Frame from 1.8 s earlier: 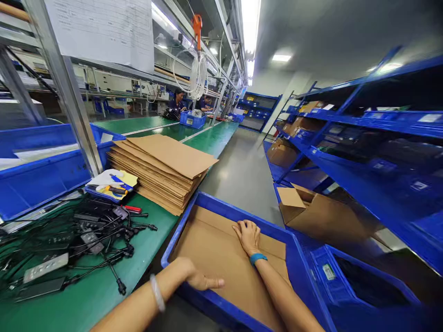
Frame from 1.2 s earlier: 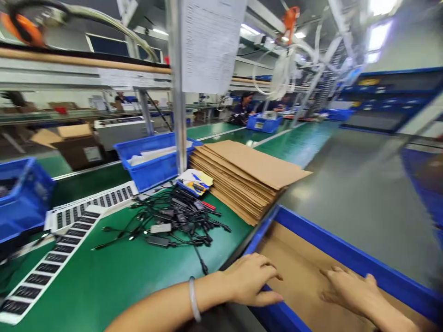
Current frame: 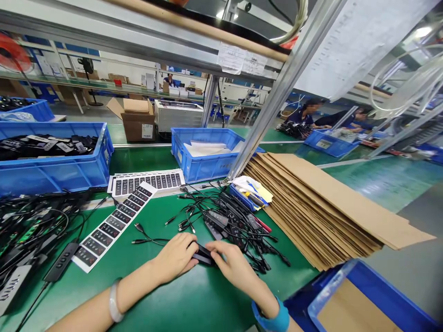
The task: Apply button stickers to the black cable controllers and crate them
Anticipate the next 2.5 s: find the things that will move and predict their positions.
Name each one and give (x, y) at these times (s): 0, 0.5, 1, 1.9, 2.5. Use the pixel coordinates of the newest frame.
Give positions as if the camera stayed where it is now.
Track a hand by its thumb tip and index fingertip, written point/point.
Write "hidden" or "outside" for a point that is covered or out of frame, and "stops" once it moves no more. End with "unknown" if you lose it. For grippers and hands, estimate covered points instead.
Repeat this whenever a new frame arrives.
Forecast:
left hand: (198, 260)/(197, 254) (196, 268)/(197, 259) (196, 275)/(210, 248) (195, 280)/(209, 244) (196, 274)/(202, 236)
right hand: (214, 250)/(203, 245) (210, 247)/(208, 241) (219, 238)/(212, 237) (222, 245)/(213, 241) (193, 278)/(195, 239)

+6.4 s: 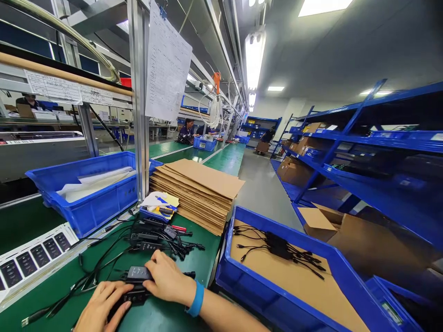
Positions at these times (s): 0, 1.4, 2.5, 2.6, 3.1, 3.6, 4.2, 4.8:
bunch of black cable controllers: (136, 286) (137, 291) (136, 296) (136, 297) (134, 296) (133, 300) (131, 297) (125, 301)
right hand: (144, 285)/(145, 271) (153, 268)/(146, 265) (146, 270)/(134, 274) (151, 254)/(144, 251) (156, 266)/(138, 268) (150, 246)/(144, 244) (141, 272)/(125, 270) (124, 328)/(125, 269)

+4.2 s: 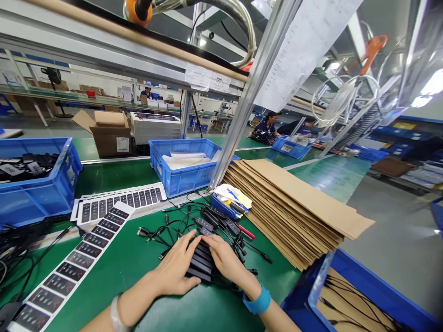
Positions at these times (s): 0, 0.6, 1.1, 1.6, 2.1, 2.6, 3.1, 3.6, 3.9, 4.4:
bunch of black cable controllers: (201, 260) (198, 260) (216, 212) (236, 226) (235, 232) (235, 236) (179, 301) (170, 319) (170, 323) (169, 326)
left hand: (197, 283)/(202, 238) (193, 270)/(196, 232) (179, 241)/(174, 218) (190, 249)/(192, 241) (197, 267)/(202, 249) (199, 271)/(202, 244) (112, 201)/(116, 191) outside outside outside
right hand: (210, 246)/(197, 236) (192, 279)/(197, 235) (225, 198)/(202, 211) (248, 209)/(219, 223) (247, 215)/(218, 229) (245, 219)/(217, 228) (177, 329)/(166, 277) (185, 330)/(182, 330) outside outside

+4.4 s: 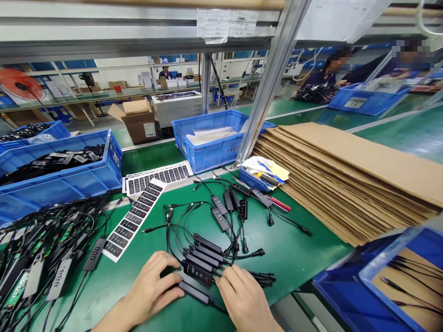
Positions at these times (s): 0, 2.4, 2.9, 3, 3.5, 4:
bunch of black cable controllers: (201, 267) outside outside outside hidden hidden
bunch of black cable controllers: (227, 208) (227, 208) (227, 208) (227, 208) (227, 208) (219, 218)
right hand: (223, 278)/(220, 291) outside outside outside (441, 289)/(414, 265) (224, 212)/(221, 209)

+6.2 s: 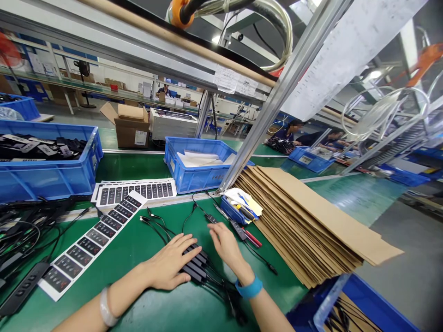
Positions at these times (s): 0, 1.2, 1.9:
left hand: (190, 282)/(204, 251) (188, 286)/(197, 235) (196, 276)/(198, 236)
right hand: (212, 232)/(205, 228) (206, 252)/(200, 238) (190, 285)/(195, 239)

